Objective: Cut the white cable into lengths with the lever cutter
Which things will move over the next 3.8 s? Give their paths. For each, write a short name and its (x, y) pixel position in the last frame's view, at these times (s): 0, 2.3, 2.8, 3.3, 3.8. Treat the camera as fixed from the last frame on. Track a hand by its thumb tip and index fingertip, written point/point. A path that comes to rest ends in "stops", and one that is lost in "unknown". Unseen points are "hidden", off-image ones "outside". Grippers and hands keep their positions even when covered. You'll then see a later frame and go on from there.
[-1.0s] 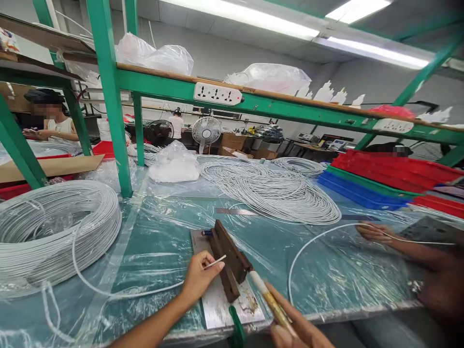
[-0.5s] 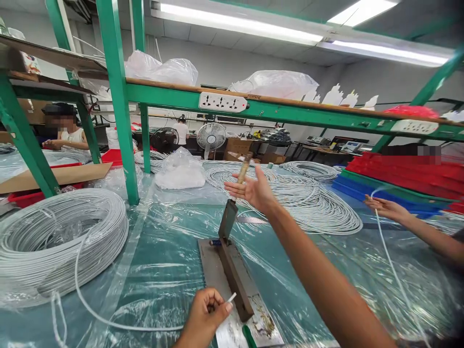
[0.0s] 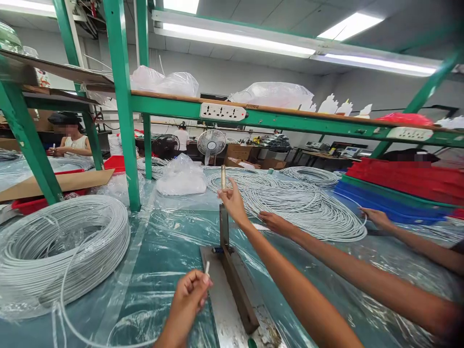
white cable: (181, 317) (157, 332) (232, 314) (224, 279) (229, 283)
left hand: (208, 272)/(206, 287) (95, 306)/(104, 298) (240, 315)/(240, 317) (223, 281)/(227, 285) (239, 279)/(223, 284)
right hand: (218, 191)/(223, 182) (135, 315)/outside (152, 273)/(134, 285) (229, 186)/(226, 186) (235, 172)/(224, 183)

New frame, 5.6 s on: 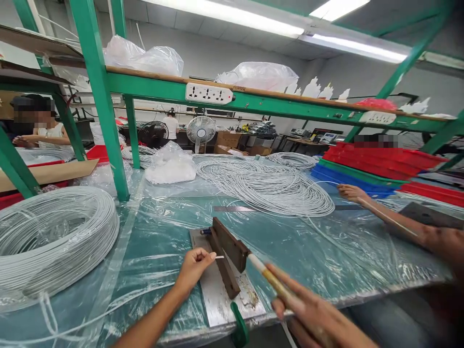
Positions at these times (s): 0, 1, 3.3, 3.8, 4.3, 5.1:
cutter lever with brass-coloured handle: (252, 258) (213, 189) (213, 189) (213, 189) (225, 206) (250, 239)
white cable: (185, 277) (164, 237) (167, 268) (216, 262) (214, 260) (213, 258)
left hand: (218, 251)/(208, 262) (172, 222)/(176, 242) (164, 259)/(165, 261) (222, 259)/(224, 265) (217, 260)/(218, 265) (223, 255)/(213, 260)
right hand: (286, 291)/(264, 266) (192, 223)/(189, 207) (154, 257)/(146, 280) outside unknown

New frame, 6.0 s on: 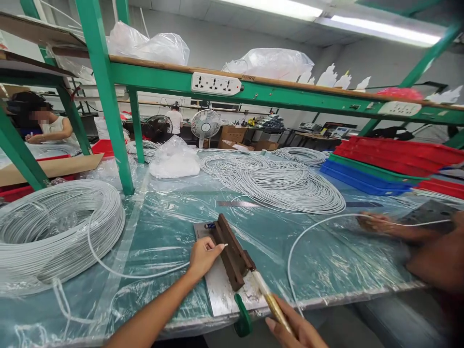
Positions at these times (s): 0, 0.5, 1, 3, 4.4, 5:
cutter lever with brass-coloured handle: (239, 200) (231, 185) (217, 184) (217, 184) (218, 182) (256, 250)
white cable: (185, 265) (178, 292) (188, 267) (151, 301) (221, 255) (219, 254)
left hand: (224, 245)/(213, 253) (220, 266)/(211, 275) (203, 247)/(199, 258) (105, 309)/(113, 296) (227, 252)/(219, 258) (228, 251)/(217, 255)

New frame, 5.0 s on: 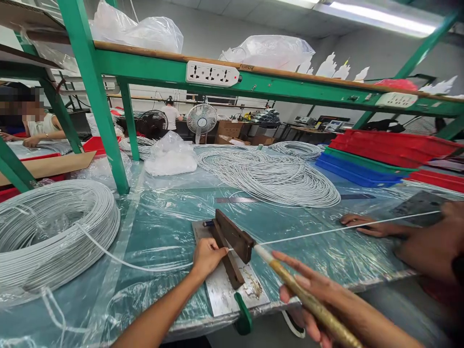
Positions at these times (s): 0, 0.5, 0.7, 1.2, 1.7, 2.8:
cutter lever with brass-coloured handle: (257, 249) (259, 262) (260, 263) (259, 263) (259, 265) (215, 181)
white cable: (219, 252) (220, 252) (222, 253) (221, 251) (185, 272) (168, 253)
left hand: (228, 248)/(217, 253) (229, 248)/(217, 253) (229, 248)/(217, 253) (229, 248)/(216, 254) (228, 246)/(214, 255) (189, 222)/(192, 227)
right hand: (291, 274)/(272, 254) (271, 302)/(264, 285) (274, 304)/(264, 288) (271, 298)/(265, 291) (280, 305)/(267, 276) (201, 215)/(196, 204)

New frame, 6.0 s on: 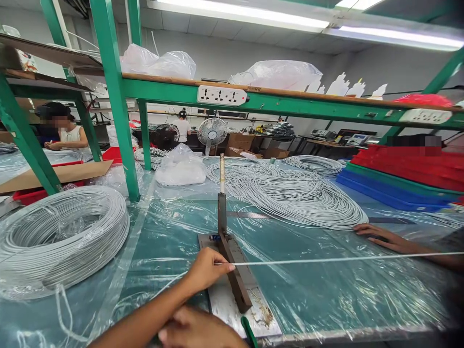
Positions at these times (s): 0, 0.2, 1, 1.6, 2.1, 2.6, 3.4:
cutter lever with brass-coloured handle: (222, 194) (222, 194) (236, 193) (266, 280) (266, 282) (265, 277) (222, 193)
white cable: (228, 265) (225, 265) (226, 266) (225, 267) (227, 268) (187, 293) (184, 304)
left hand: (232, 267)/(232, 274) (231, 265)/(231, 276) (234, 264)/(223, 268) (235, 264)/(223, 269) (234, 264)/(223, 269) (232, 260)/(221, 269) (219, 272)/(217, 291)
right hand: (164, 328)/(163, 338) (223, 223)/(215, 236) (259, 165)/(234, 173) (288, 323)/(271, 302) (280, 332)/(271, 315) (305, 313)/(277, 282) (223, 162)/(219, 168)

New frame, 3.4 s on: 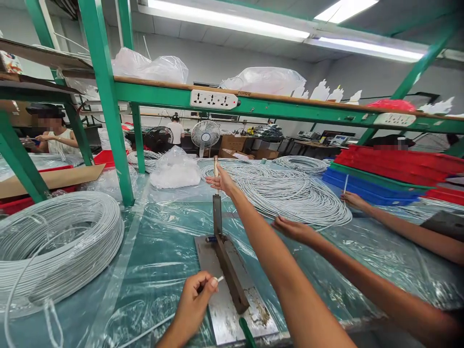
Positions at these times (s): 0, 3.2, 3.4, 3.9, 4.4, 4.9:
cutter lever with brass-coloured handle: (217, 195) (216, 196) (216, 196) (224, 192) (257, 231) (262, 277)
white cable: (181, 310) (218, 274) (222, 270) stops
left hand: (215, 275)/(214, 294) (231, 272)/(231, 284) (225, 270)/(227, 275) (229, 268)/(219, 274) (227, 272)/(228, 280) (227, 269)/(222, 275)
right hand: (216, 164)/(213, 170) (213, 242)/(208, 254) (224, 168)/(218, 175) (236, 160)/(222, 172) (269, 219)/(270, 229) (281, 320)/(266, 298)

